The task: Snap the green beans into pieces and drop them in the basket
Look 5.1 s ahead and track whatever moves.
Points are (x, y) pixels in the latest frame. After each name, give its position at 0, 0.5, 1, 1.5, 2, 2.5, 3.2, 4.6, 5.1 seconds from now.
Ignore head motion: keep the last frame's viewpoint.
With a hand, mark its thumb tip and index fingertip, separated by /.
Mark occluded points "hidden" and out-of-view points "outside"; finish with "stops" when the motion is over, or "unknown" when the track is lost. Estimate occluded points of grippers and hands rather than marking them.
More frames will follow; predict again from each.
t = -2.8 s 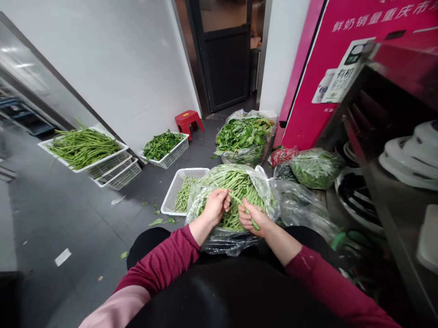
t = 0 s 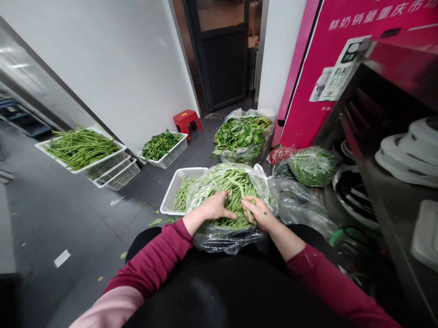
handful of green bean pieces: (251, 209) (255, 217) (254, 223) (253, 218) (250, 223) (257, 209) (249, 204) (256, 208) (251, 225)
green bean: hidden (236, 191) (239, 205) (249, 213) (245, 213) hidden hidden hidden hidden
green bean: hidden hidden hidden hidden hidden hidden (234, 203) (247, 211) (237, 204)
left hand: (236, 215)/(233, 203) (227, 184)/(226, 189) (239, 195)/(236, 197) (249, 216)/(247, 217) (241, 210)/(238, 214) (229, 213)/(225, 211) (229, 209)/(224, 219) (248, 208)/(245, 210) (233, 195)/(237, 201)
right hand: (242, 202)/(246, 210) (246, 197)/(247, 208) (241, 200)/(239, 210) (248, 194)/(247, 207) (241, 200)/(242, 211) (253, 194)/(252, 195) (242, 192)/(245, 196) (246, 194)/(248, 200) (239, 212)/(238, 211)

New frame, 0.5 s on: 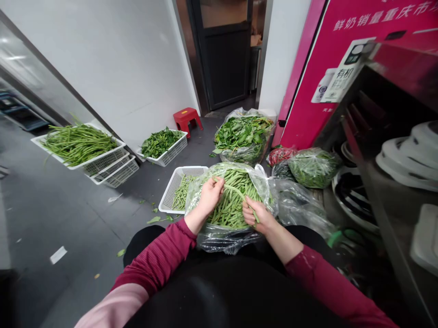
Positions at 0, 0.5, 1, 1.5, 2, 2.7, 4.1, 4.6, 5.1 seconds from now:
handful of green bean pieces: (255, 216) (253, 222) (253, 218) (249, 222) (256, 208) (249, 203) (255, 207) (251, 224) (260, 206)
green bean: (235, 190) (238, 204) (248, 213) (244, 212) hidden hidden hidden hidden hidden
green bean: hidden hidden hidden hidden hidden (234, 203) (247, 211) (237, 203) hidden
left hand: (227, 183)/(226, 188) (238, 194)/(235, 196) (249, 216)/(247, 216) (240, 209)/(237, 213) (228, 212)/(224, 210) (228, 208)/(223, 218) (248, 208)/(245, 209) (233, 195)/(236, 200) (222, 201)/(220, 199)
right hand: (245, 196)/(246, 207) (240, 199)/(238, 209) (247, 193)/(246, 206) (240, 199)/(242, 210) (252, 193)/(251, 194) (242, 191)/(245, 195) (246, 193)/(247, 199) (238, 211)/(237, 210) (253, 194)/(252, 193)

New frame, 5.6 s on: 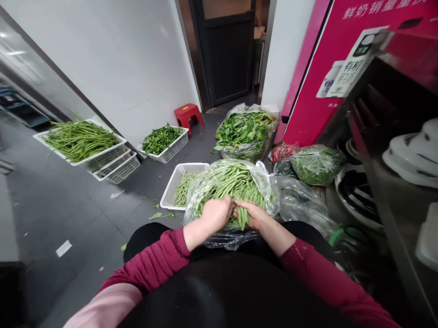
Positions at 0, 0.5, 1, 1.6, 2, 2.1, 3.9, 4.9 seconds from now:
handful of green bean pieces: (242, 216) (243, 209) (258, 222) (250, 222) (253, 222) (254, 222) hidden hidden
green bean: (233, 201) (239, 191) (235, 195) (238, 205) (237, 196) (235, 195) hidden hidden
left hand: (232, 206)/(228, 204) (247, 230)/(240, 233) (222, 176)/(227, 183) (236, 189)/(236, 192) (227, 179)/(228, 179) (227, 180)/(229, 179) (219, 224)/(224, 226) (241, 192)/(237, 192)
right hand: (235, 202)/(236, 202) (239, 194)/(239, 193) (246, 210)/(242, 211) (241, 204)/(238, 206) (243, 208)/(239, 210) (243, 209)/(238, 208) (187, 154)/(191, 155) (240, 198)/(240, 199)

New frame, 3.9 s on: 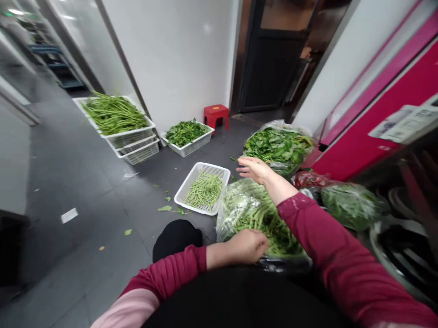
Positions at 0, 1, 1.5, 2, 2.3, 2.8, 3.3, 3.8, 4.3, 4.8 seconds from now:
handful of green bean pieces: hidden hidden hidden hidden hidden hidden hidden hidden (322, 233) (298, 237)
green bean: hidden (290, 208) (286, 228) (295, 221) (296, 221) (324, 183) hidden hidden hidden hidden
green bean: hidden hidden hidden hidden (278, 213) (274, 200) (283, 222) (299, 249) hidden hidden
left hand: (264, 247)/(268, 251) (292, 218)/(286, 216) (287, 231)/(281, 240) (282, 224)/(281, 219) (283, 200)/(272, 204) (285, 202)/(279, 204) (281, 200)/(277, 205) (304, 229)/(290, 233) (275, 229)/(268, 228) (291, 242)/(284, 237)
right hand: (241, 160)/(240, 161) (293, 225)/(288, 225) (289, 220)/(289, 227) (288, 224)/(287, 234) (290, 222)/(285, 232) (325, 170)/(327, 166) (292, 230)/(290, 242) (292, 225)/(287, 239) (322, 218)/(319, 223) (291, 223)/(287, 229)

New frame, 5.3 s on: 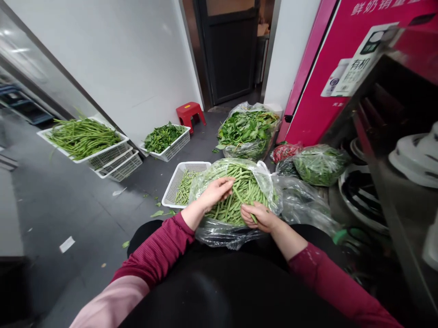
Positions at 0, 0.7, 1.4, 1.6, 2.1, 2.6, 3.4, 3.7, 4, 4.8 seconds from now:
handful of green bean pieces: (253, 217) (255, 212) (274, 197) (272, 198) (248, 204) (256, 222) (251, 216) (256, 215) (256, 210) (270, 203)
green bean: (239, 197) (250, 203) hidden hidden hidden hidden hidden hidden hidden hidden
green bean: hidden hidden hidden hidden (226, 179) (233, 191) (243, 199) (240, 191) (252, 201) hidden
left hand: (233, 183)/(236, 183) (249, 193)/(248, 204) (258, 215)/(248, 218) (250, 213)/(245, 215) (237, 219)/(234, 221) (240, 179)/(237, 184) (246, 190)/(244, 194) (233, 182)/(234, 186) (255, 203)/(254, 208) (244, 206)/(242, 207)
right hand: (241, 206)/(249, 218) (248, 196)/(246, 204) (271, 185)/(272, 186) (262, 190)/(267, 195) (239, 200)/(241, 203) (242, 211)/(244, 218) (246, 197)/(242, 204) (248, 195)/(249, 202) (251, 192)/(251, 199) (259, 192)/(264, 196)

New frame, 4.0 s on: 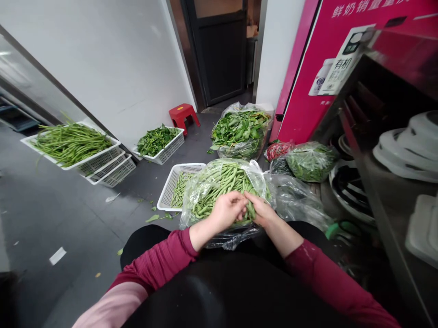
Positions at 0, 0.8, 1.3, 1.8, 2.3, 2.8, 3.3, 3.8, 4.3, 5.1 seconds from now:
handful of green bean pieces: (250, 210) (265, 202) (262, 200) (243, 212) (254, 219) (259, 205) (261, 200) (268, 197) (264, 198) (247, 204)
green bean: hidden hidden hidden (240, 203) (233, 195) hidden hidden hidden hidden hidden
left hand: (248, 203)/(248, 208) (240, 206)/(237, 207) (247, 208)/(240, 209) (250, 238)/(244, 241) (228, 179)/(232, 184) (235, 188)/(227, 193) (232, 196)/(235, 191) (237, 203)/(236, 200) (240, 202)/(238, 202) (239, 210)/(234, 219)
right hand: (245, 191)/(246, 199) (254, 192)/(259, 195) (252, 193)/(256, 196) (237, 197)/(240, 201) (240, 206)/(240, 212) (251, 189)/(254, 195) (256, 191)/(256, 189) (259, 189)/(263, 189) (255, 190)/(258, 190) (243, 189)/(245, 194)

